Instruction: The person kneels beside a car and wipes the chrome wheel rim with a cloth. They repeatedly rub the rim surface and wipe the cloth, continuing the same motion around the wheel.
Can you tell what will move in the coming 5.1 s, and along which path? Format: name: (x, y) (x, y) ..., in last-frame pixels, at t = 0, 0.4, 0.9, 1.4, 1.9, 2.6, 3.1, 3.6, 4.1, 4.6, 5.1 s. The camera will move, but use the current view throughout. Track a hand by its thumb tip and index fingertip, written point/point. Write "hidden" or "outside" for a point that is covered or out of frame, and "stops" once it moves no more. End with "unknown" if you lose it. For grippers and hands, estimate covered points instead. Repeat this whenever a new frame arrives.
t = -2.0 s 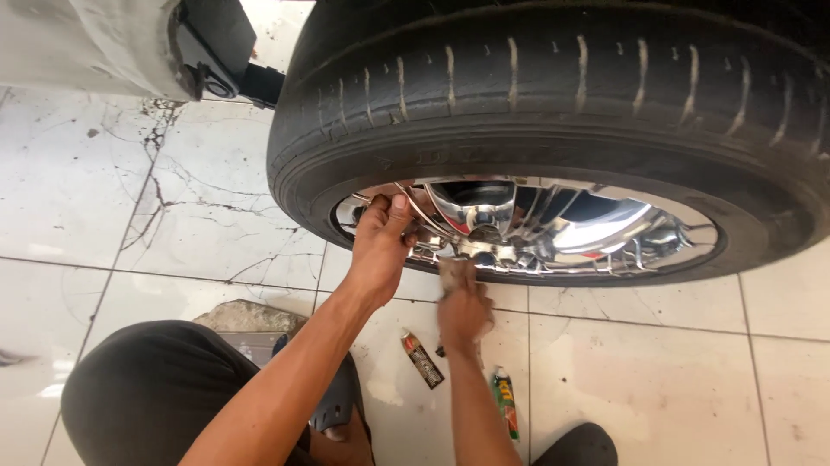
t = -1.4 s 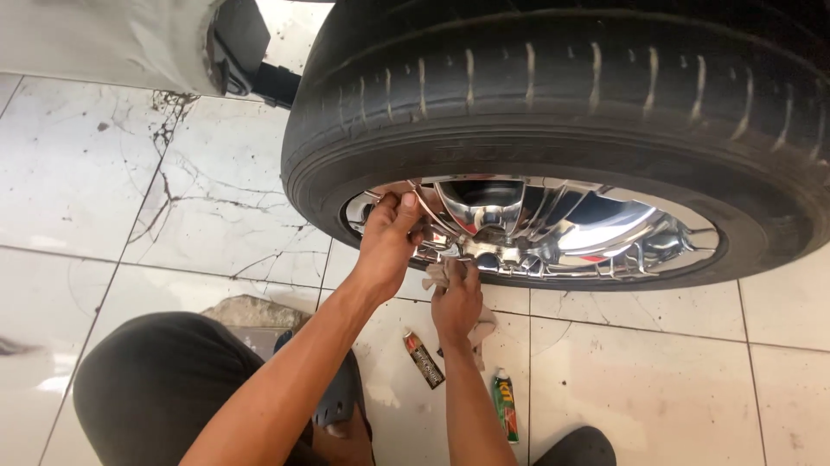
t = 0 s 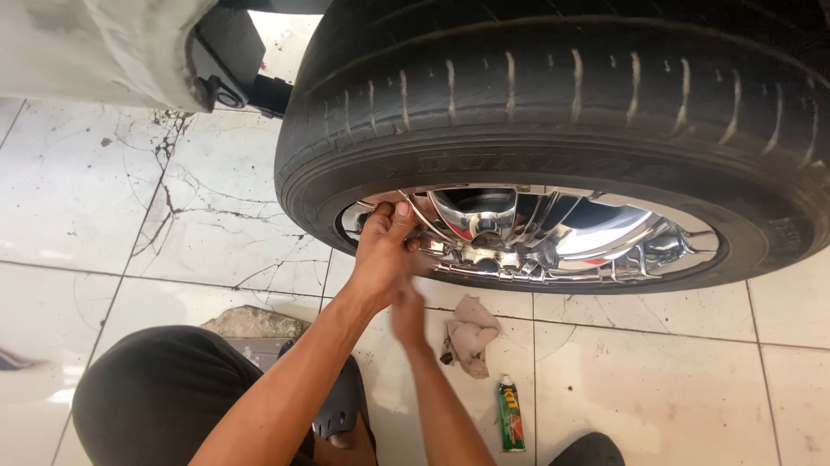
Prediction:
small beige polishing cloth: (420, 267) (449, 289) (433, 277) (450, 282) (421, 278) (409, 298) (424, 297) (451, 290) (487, 265) (440, 256) (449, 257)
right hand: (395, 289)/(400, 268) (442, 292)/(447, 258) (430, 288)/(436, 259) (445, 297)/(446, 266) (410, 289)/(429, 258) (412, 301)/(411, 286) (432, 285)/(433, 281) (463, 280)/(464, 277) (484, 271)/(512, 265) (450, 243)/(443, 255) (455, 248)/(449, 249)

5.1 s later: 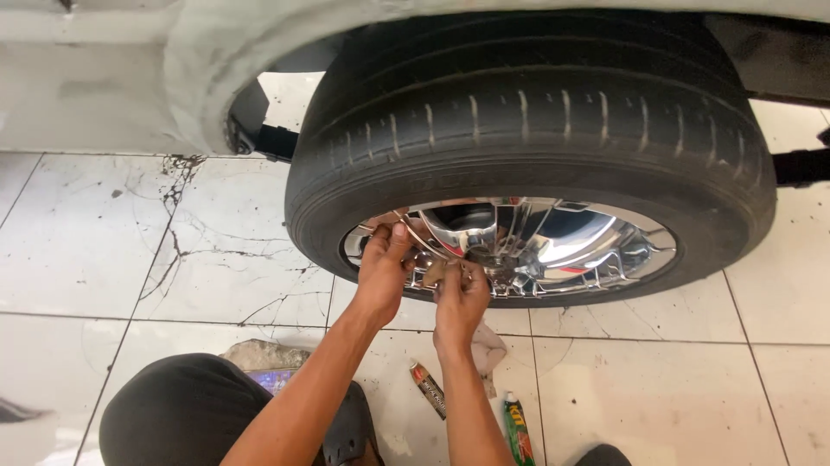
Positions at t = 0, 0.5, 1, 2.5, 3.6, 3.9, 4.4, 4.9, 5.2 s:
small beige polishing cloth: (444, 273) (485, 281) (461, 286) (456, 282) (443, 286) stops
right hand: (449, 264)/(443, 266) (479, 287)/(488, 278) (462, 281)/(467, 268) (455, 280)/(460, 266) (450, 278)/(454, 265) stops

